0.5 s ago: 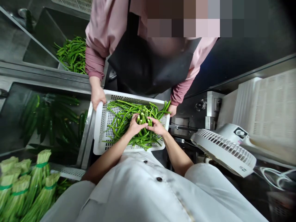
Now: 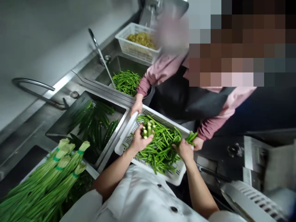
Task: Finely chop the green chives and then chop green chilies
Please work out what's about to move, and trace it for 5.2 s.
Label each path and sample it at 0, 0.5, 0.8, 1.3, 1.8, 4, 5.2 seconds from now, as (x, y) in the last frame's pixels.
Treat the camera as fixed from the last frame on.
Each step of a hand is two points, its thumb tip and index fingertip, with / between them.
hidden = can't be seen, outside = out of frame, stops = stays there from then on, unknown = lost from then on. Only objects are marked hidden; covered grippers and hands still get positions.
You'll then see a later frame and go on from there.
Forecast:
handful of green chilies: (148, 129) (155, 120) (157, 128) (144, 127) (119, 73) hidden hidden
left hand: (154, 136)/(150, 128) (157, 132)/(158, 124) (159, 135)/(159, 129) (143, 122)/(144, 121) (109, 78)/(113, 82) unknown
right hand: (174, 142)/(179, 140) (176, 135)/(176, 124) (155, 151)/(153, 144) (159, 148)/(158, 141) (163, 151)/(161, 150) outside unknown

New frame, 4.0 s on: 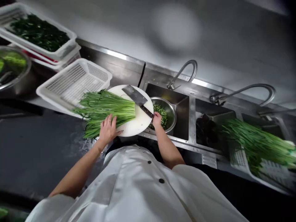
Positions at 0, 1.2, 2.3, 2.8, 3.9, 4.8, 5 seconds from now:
steel cleaver: (137, 98) (148, 109) (144, 105) (145, 104) (144, 104) (141, 102) (139, 98)
bunch of green chives: (107, 110) (116, 105) (114, 104) (114, 105) (112, 107) stops
left hand: (120, 130)/(116, 118) (134, 117)/(135, 98) (139, 114)/(137, 97) (138, 113)/(136, 98) (136, 117)/(135, 98) stops
right hand: (152, 112)/(152, 111) (148, 128)/(149, 120) (147, 122)/(147, 120) (149, 124)/(149, 124) (148, 119)/(148, 119) (144, 117)/(145, 115) (142, 113)/(144, 112)

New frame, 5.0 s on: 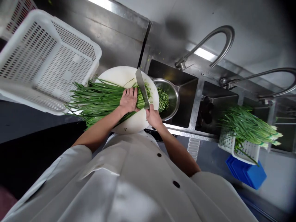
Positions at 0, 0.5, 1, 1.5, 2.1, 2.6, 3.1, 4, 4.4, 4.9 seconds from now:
steel cleaver: (143, 89) (147, 100) (148, 99) (141, 92) (151, 103) (151, 104) (146, 109) (143, 108) (136, 93) (137, 93)
bunch of green chives: (107, 101) (108, 101) (108, 102) (106, 101) (108, 105) (107, 102) (106, 104) (104, 104) (104, 105) (106, 109)
left hand: (139, 111)/(136, 88) (139, 110)/(134, 89) (135, 112)/(131, 88) (135, 111)/(132, 90) (134, 118)/(133, 93) (134, 113)/(132, 93) (134, 112)/(130, 93) (134, 112)/(131, 94) (131, 111)/(127, 88) (128, 122)/(126, 98)
right hand: (147, 111)/(149, 107) (152, 119)/(152, 115) (154, 122)/(154, 119) (145, 112)/(147, 108) (155, 125)/(156, 121) (155, 126)/(155, 122) (153, 132)/(153, 128) (150, 128)/(150, 125) (141, 113)/(142, 110) (142, 113)/(142, 110)

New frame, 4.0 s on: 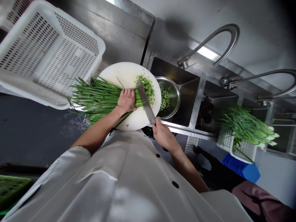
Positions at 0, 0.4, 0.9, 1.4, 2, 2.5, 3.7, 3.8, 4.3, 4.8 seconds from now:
steel cleaver: (146, 104) (139, 89) (140, 89) (140, 88) (146, 98) (138, 86) (140, 102) (138, 96) (139, 101) (136, 88)
left hand: (136, 109)/(133, 90) (133, 107)/(129, 84) (130, 118)/(129, 94) (131, 117)/(129, 94) (131, 107)/(126, 90) (132, 107)/(128, 90) (132, 107)/(128, 91) (132, 107)/(128, 91) (131, 107)/(125, 90) (130, 111)/(125, 87)
right hand: (152, 124)/(152, 121) (143, 109)/(144, 106) (144, 109)/(144, 106) (144, 110)/(144, 106) (152, 124)/(151, 120) (143, 108)/(144, 105) (147, 123)/(148, 120) (143, 116)/(143, 112) (148, 122)/(148, 118) (142, 111)/(143, 106)

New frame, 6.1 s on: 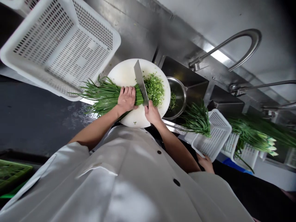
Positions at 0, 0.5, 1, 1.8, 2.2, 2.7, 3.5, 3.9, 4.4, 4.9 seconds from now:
steel cleaver: (141, 84) (145, 98) (146, 99) (144, 104) (138, 85) (132, 87) (130, 87) (137, 104) (135, 92) (127, 87)
bunch of green chives: (113, 97) (112, 97) (112, 97) (112, 100) (113, 101) (111, 101) (110, 102) stops
left hand: (137, 107)/(134, 87) (135, 107)/(133, 88) (134, 108)/(130, 86) (133, 111)/(128, 90) (134, 109)/(126, 89) (134, 107)/(127, 90) (132, 109)/(124, 90) (130, 112)/(120, 91) stops
right hand: (146, 107)/(147, 103) (149, 117)/(150, 113) (153, 122)/(154, 118) (152, 124)/(152, 120) (145, 108)/(146, 103) (141, 111)/(142, 107) (138, 109)/(139, 104) (146, 125)/(147, 120) (145, 117)/(146, 111) (136, 109)/(137, 104)

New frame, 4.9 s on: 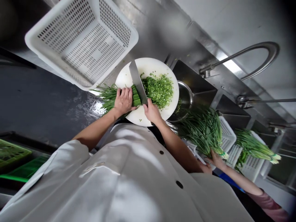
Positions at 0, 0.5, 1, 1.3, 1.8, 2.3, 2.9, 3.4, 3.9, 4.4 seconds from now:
steel cleaver: (138, 83) (139, 93) (145, 95) (138, 91) (145, 99) (143, 90) (133, 85) (160, 88) (194, 98) (155, 75)
left hand: (137, 106)/(131, 88) (135, 106)/(130, 90) (137, 106)/(130, 87) (136, 107)/(131, 91) (137, 104)/(130, 88) (136, 105)/(128, 88) (129, 103)/(125, 91) (129, 103)/(123, 89) (129, 103)/(123, 90) (124, 109)/(124, 99)
right hand: (144, 106)/(145, 102) (146, 114)/(146, 110) (154, 119)/(155, 113) (145, 112)/(146, 109) (154, 121)/(155, 115) (150, 115)/(151, 110) (139, 106)/(140, 102) (159, 105)/(159, 102) (185, 110)/(184, 109) (151, 89)/(149, 88)

